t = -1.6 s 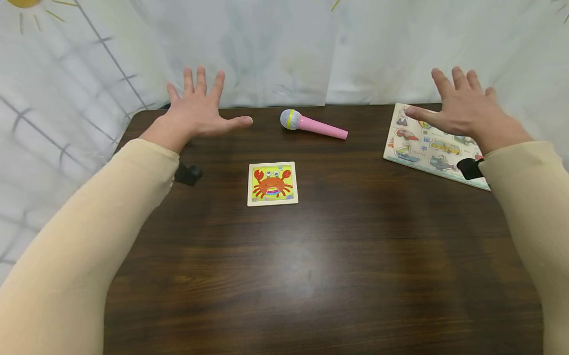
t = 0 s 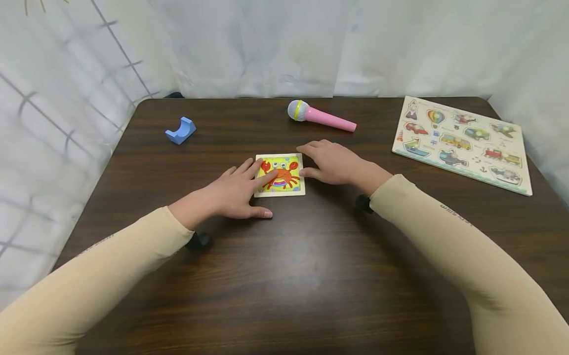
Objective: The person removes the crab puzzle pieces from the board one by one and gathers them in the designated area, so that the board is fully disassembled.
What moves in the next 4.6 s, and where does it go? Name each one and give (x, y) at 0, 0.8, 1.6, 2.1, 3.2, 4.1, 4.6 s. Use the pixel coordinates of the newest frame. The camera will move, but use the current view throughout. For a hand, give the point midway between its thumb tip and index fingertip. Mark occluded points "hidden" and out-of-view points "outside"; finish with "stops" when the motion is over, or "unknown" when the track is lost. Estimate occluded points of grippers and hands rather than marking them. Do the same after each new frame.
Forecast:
right hand: (290, 161) (258, 165) stops

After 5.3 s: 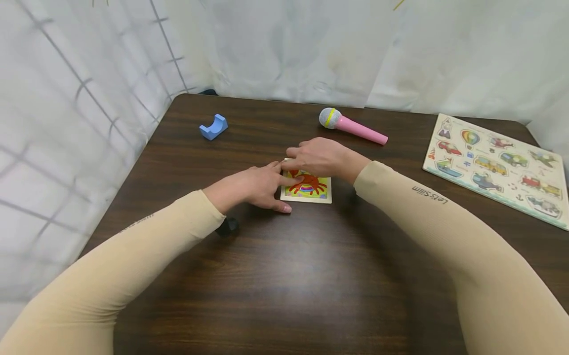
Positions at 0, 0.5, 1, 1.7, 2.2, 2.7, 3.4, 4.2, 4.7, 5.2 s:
puzzle corner piece with red claw on yellow: (293, 173) (294, 170) (294, 168) (319, 157) (350, 170) (347, 171) hidden hidden hidden (348, 172)
right hand: (284, 167) (288, 164) (284, 167) (311, 155) (342, 168) (336, 164) (294, 169) (295, 168) (298, 166) (306, 161)

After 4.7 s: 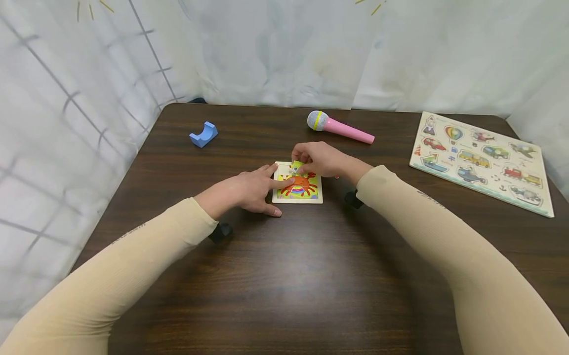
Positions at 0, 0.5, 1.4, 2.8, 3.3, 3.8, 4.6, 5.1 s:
yellow puzzle piece with crab eyes: (297, 167) (302, 162) (357, 171) (355, 172) hidden hidden hidden (358, 172)
puzzle corner piece with red claw and blue patch: (311, 175) (311, 175) (311, 175) (311, 175) (311, 175) (311, 170) (311, 170) (351, 158)
right hand: (288, 168) (296, 163) (351, 167) (349, 171) (309, 171) (299, 175) (302, 169) (342, 156)

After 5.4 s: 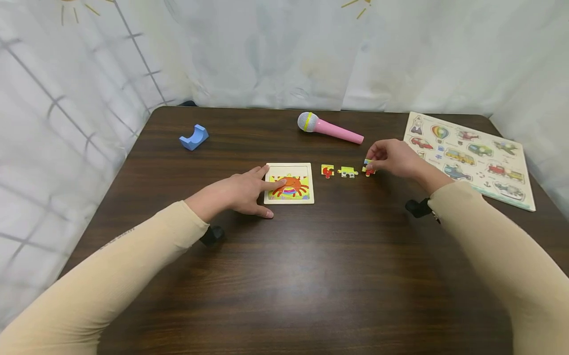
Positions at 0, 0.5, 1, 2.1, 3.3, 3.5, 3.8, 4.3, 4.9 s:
yellow puzzle edge piece with crab arm: (276, 179) (276, 179) (276, 179) (276, 179) (276, 181) (276, 180) (276, 179) (327, 172) (328, 185)
right hand: (360, 163) (361, 171) (360, 171) (336, 163) (271, 179) (269, 180) (269, 177) (321, 171) (322, 185)

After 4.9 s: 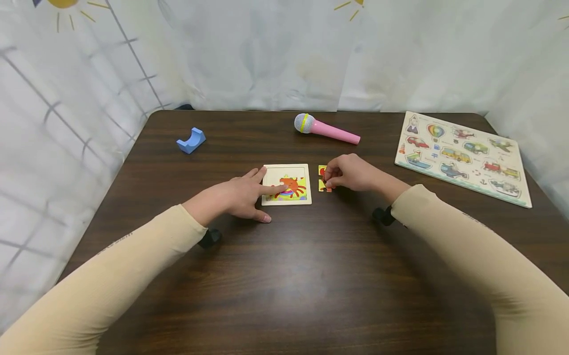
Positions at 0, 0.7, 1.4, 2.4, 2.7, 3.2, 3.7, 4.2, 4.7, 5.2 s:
orange puzzle piece with crab body: (287, 182) (287, 182) (287, 182) (287, 182) (287, 182) (284, 180) (304, 168) (347, 184) stops
right hand: (319, 185) (320, 186) (302, 178) (282, 179) (280, 178) (271, 179) (295, 168) (340, 179) (337, 185) (336, 184)

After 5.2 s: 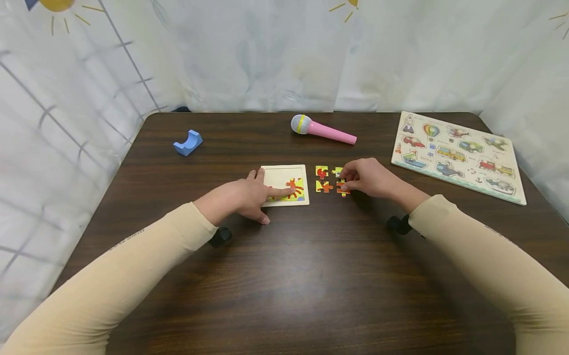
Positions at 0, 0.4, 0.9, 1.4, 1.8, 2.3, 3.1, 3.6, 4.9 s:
orange and yellow puzzle edge piece: (296, 183) (296, 183) (296, 183) (295, 183) (295, 184) (293, 182) (354, 177) (364, 188) (364, 190)
right hand: (334, 185) (335, 185) (330, 177) (288, 182) (286, 186) (284, 183) (345, 175) (357, 186) (355, 188)

